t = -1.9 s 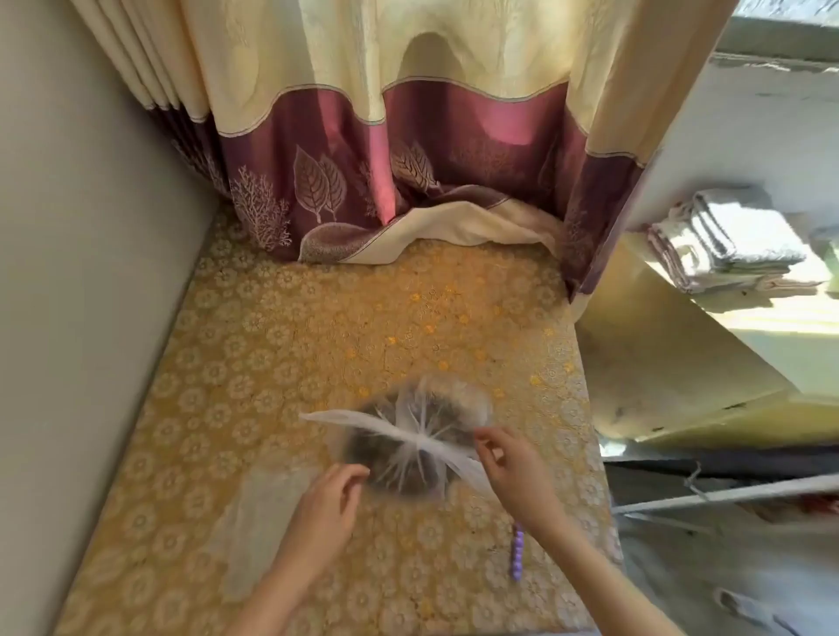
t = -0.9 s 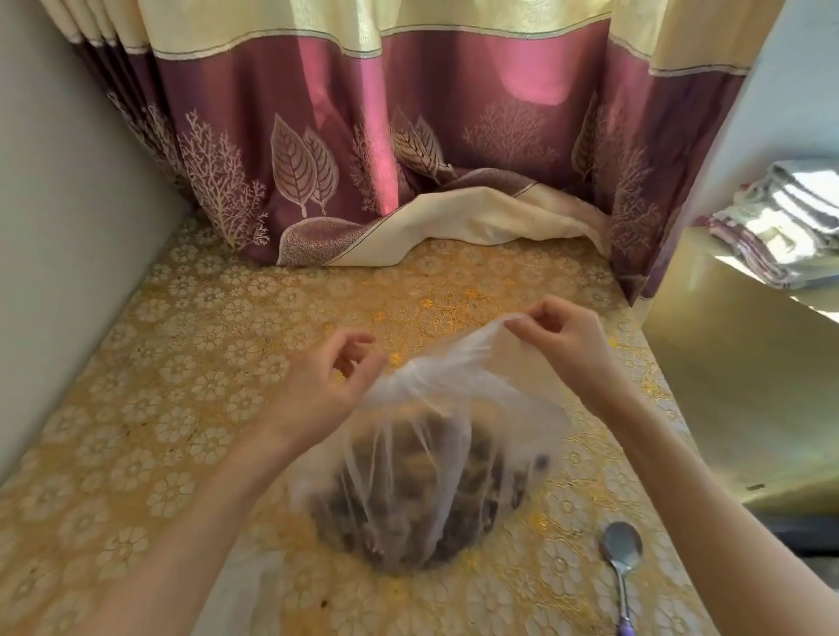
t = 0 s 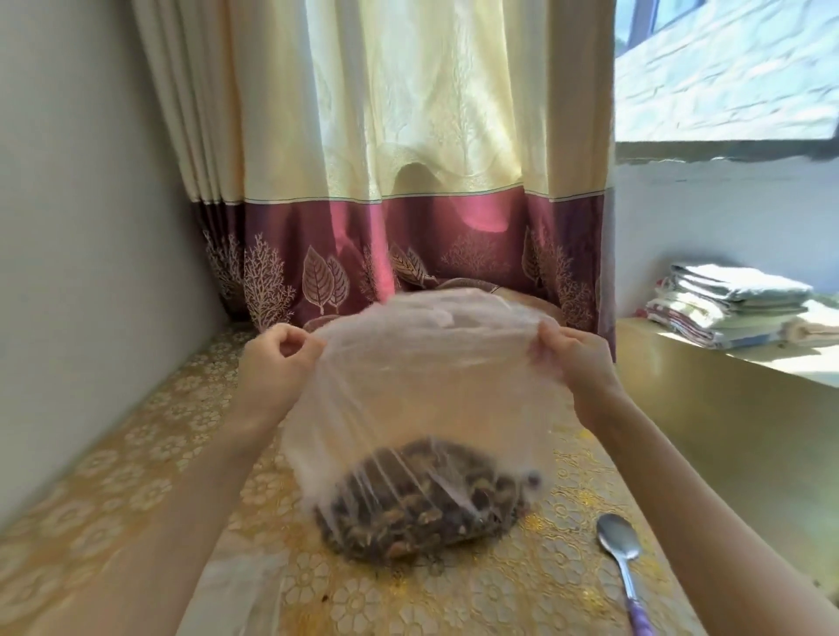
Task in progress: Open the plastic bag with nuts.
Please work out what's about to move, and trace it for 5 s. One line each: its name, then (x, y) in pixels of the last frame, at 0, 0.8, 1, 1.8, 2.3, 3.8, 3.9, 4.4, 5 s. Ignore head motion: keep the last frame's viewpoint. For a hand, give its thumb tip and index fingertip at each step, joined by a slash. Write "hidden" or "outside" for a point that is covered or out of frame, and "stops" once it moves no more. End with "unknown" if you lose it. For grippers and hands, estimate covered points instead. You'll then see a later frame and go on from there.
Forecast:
large plastic bag of nuts: (425, 446) (408, 482) (413, 491) (413, 496) (421, 493) (414, 499) (414, 499) (426, 490) (419, 496)
left hand: (319, 334)/(318, 345) (236, 379)/(257, 390) (221, 445)/(220, 443) (362, 494)/(375, 444) (318, 410)/(331, 424) (345, 547)/(341, 556) (314, 516)/(318, 560) (327, 505)/(319, 481) (307, 485)/(310, 462)
right hand: (538, 322)/(532, 346) (458, 387)/(453, 383) (527, 400)/(532, 369) (476, 467)/(493, 410) (506, 403)/(509, 421) (510, 515)/(520, 545) (516, 477)/(540, 504) (530, 473)/(523, 468) (548, 485)/(543, 472)

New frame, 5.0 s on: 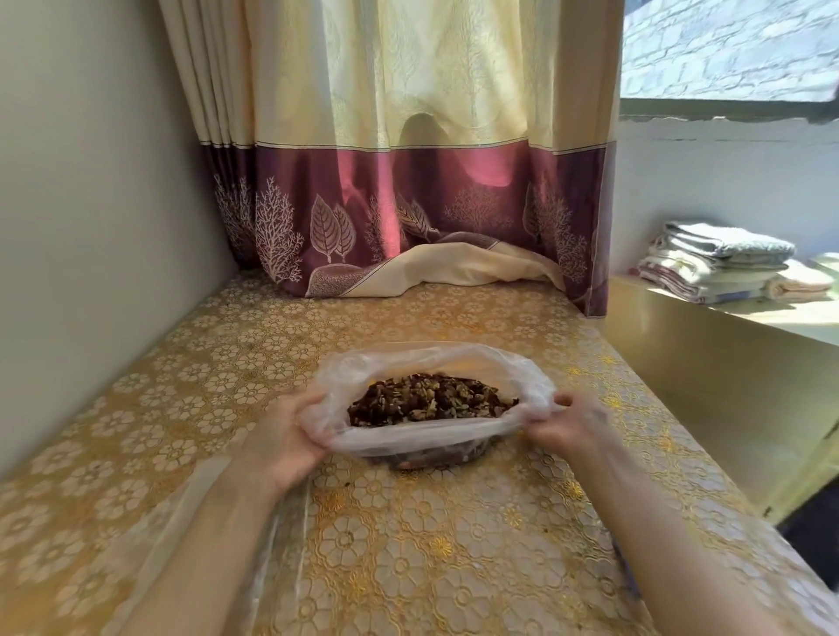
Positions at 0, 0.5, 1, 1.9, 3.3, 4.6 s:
left hand: (331, 392)/(330, 380) (347, 406)/(324, 393) (313, 414)/(322, 408) (365, 379)/(369, 351) (378, 380)/(374, 386) (371, 424)/(376, 416)
right hand: (540, 402)/(535, 391) (507, 398)/(542, 382) (541, 419)/(529, 412) (488, 386)/(494, 351) (501, 359)/(512, 376) (503, 398)/(504, 390)

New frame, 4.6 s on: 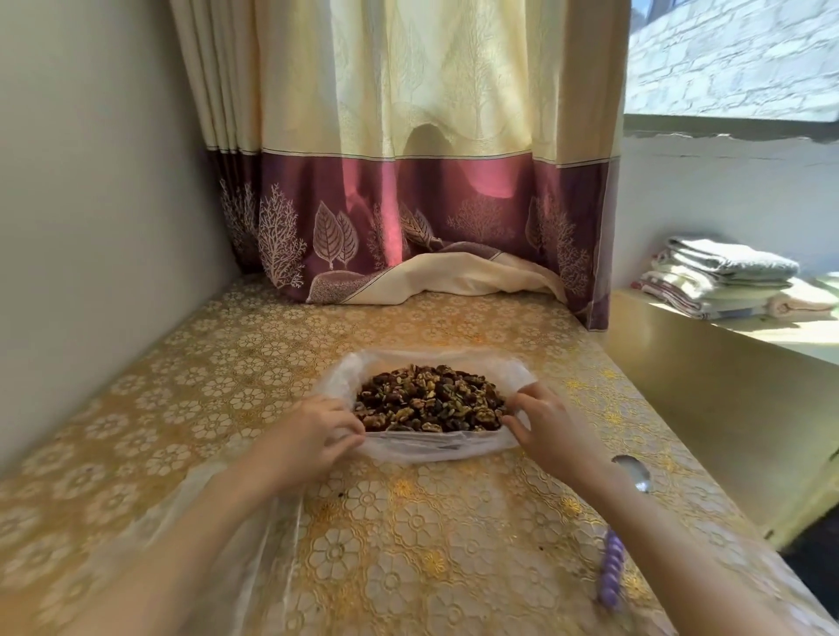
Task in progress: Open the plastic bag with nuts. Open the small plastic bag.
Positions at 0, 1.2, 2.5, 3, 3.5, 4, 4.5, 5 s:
small clear zip bag: (236, 551) (254, 373) (400, 395) (424, 397) (429, 377) (395, 381) (380, 383) (379, 379)
left hand: (366, 434)/(371, 426) (174, 366)/(183, 360) (404, 436)/(408, 435) (396, 428)/(406, 433) (389, 405)/(391, 406) (427, 439)/(417, 450) (425, 434)/(417, 446) (430, 438)/(419, 441)
right hand: (500, 411)/(502, 403) (365, 468)/(348, 457) (409, 432)/(396, 434) (404, 434)/(401, 446) (448, 415)/(447, 431) (452, 397)/(443, 387) (419, 414)/(409, 410) (426, 399)/(412, 414)

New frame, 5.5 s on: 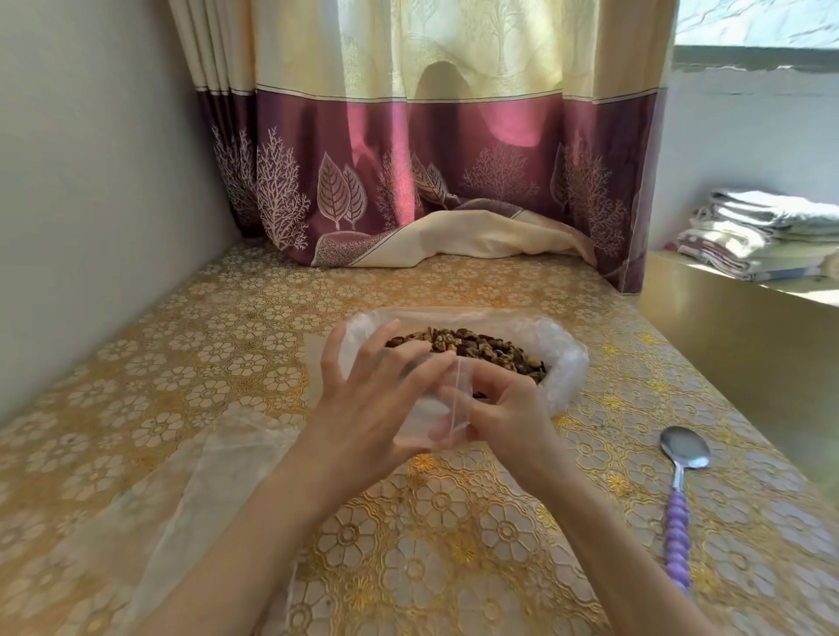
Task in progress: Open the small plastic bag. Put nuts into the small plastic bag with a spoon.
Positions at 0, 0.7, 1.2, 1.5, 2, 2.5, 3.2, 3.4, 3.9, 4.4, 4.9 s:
small clear zip bag: (387, 387) (396, 389) (407, 394) (395, 372) (358, 323) (365, 349) (365, 346) (366, 345) (368, 347) (367, 347) (343, 346)
spoon with purple handle: (678, 502) (678, 502) (685, 510) (668, 448) (536, 320) (574, 321) (541, 344) (544, 349) (543, 345) (514, 306) (414, 303)
left hand: (438, 448)/(440, 349) (436, 428)/(402, 362) (443, 433)/(413, 362) (432, 403)/(385, 338) (384, 344)/(350, 293) (388, 372)/(358, 324) (391, 366)/(358, 322) (393, 365)/(360, 320) (396, 363)/(361, 319) (397, 363)/(359, 319) (382, 356)/(346, 315)
right hand: (434, 385)/(423, 369) (487, 378)/(483, 381) (634, 481)/(693, 514) (645, 428)/(658, 473) (538, 323)/(535, 326) (600, 312)/(571, 325) (556, 328)/(532, 349) (563, 328)/(535, 353) (570, 323)/(538, 347) (556, 286)/(520, 310) (448, 283)/(422, 307)

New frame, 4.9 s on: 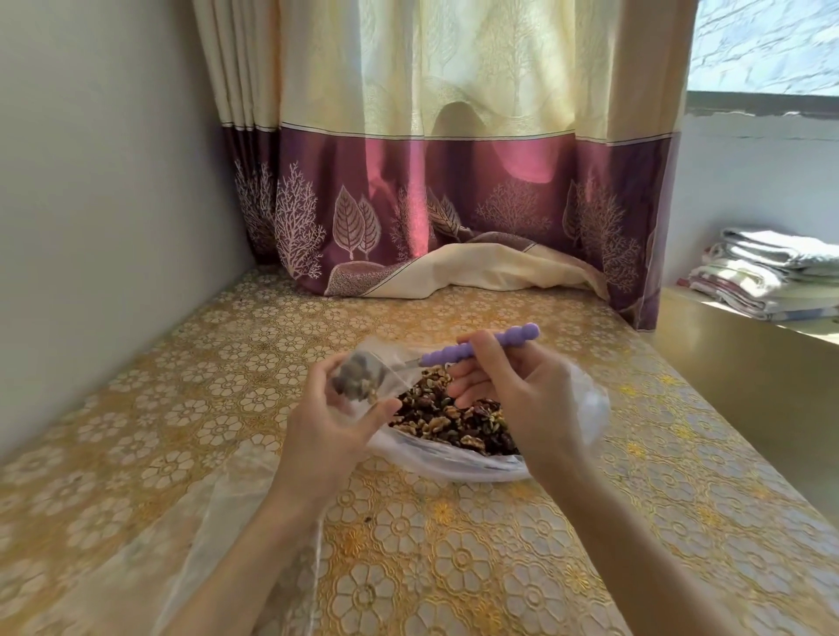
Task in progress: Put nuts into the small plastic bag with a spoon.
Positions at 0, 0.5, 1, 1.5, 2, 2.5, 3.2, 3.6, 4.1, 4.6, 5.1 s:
small clear zip bag: (363, 391) (352, 395) (364, 394) (373, 395) (382, 394) (382, 395) (361, 395) (350, 390) (360, 394) (376, 398) (384, 398)
spoon with purple handle: (443, 355) (532, 334) (556, 376) (559, 387) (561, 369) (475, 359) (548, 367) (539, 382) (531, 389) (535, 385) (531, 368)
left hand: (404, 403)/(366, 357) (396, 387)/(360, 357) (399, 399)/(368, 361) (406, 409)/(372, 360) (416, 410)/(383, 364) (418, 409)/(379, 359) (396, 392)/(372, 365) (384, 390)/(356, 358) (397, 397)/(357, 348) (410, 410)/(377, 365) (414, 418)/(387, 381)
right hand: (474, 331)/(447, 356) (569, 318)/(542, 333) (562, 358)/(553, 380) (589, 363)/(553, 393) (600, 348)/(566, 372) (515, 333)/(485, 356) (578, 348)/(555, 359) (559, 363)/(538, 379) (555, 364)/(526, 390) (559, 363)/(530, 387) (568, 347)/(535, 364)

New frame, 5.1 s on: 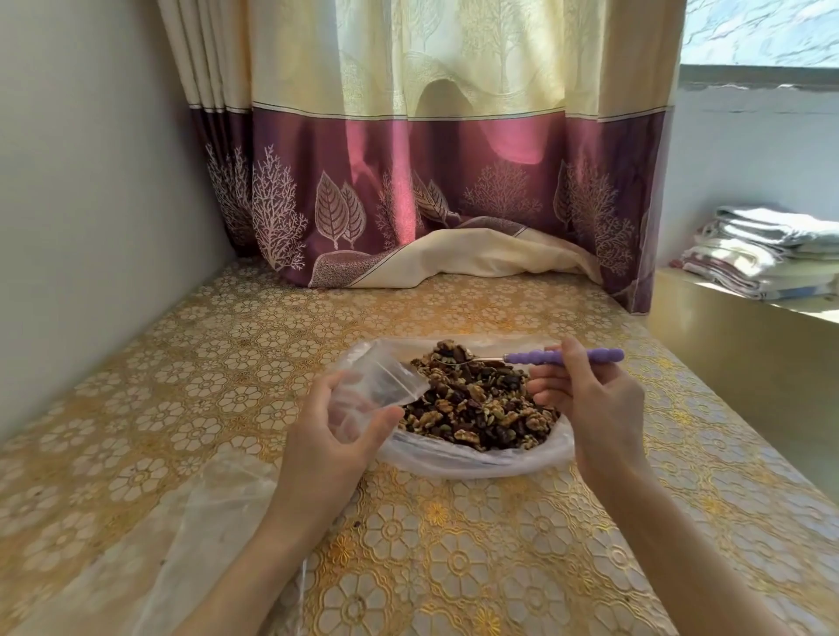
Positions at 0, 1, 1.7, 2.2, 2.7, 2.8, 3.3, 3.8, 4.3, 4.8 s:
spoon with purple handle: (527, 357) (538, 342) (539, 381) (551, 373) (510, 353) (494, 360) (462, 364) (560, 358) (545, 363) (533, 378)
left hand: (403, 415)/(373, 376) (395, 406)/(363, 370) (396, 406)/(363, 367) (398, 409)/(365, 371) (408, 417)/(373, 373) (408, 421)/(370, 372) (403, 416)/(357, 362) stops
right hand: (566, 334)/(531, 352) (581, 326)/(555, 337) (568, 352)/(540, 382) (588, 346)/(554, 376) (560, 322)/(520, 358) (540, 328)/(502, 363) (501, 353)/(475, 352) (584, 328)/(559, 356) (558, 355)/(543, 362) (557, 358)/(527, 380)

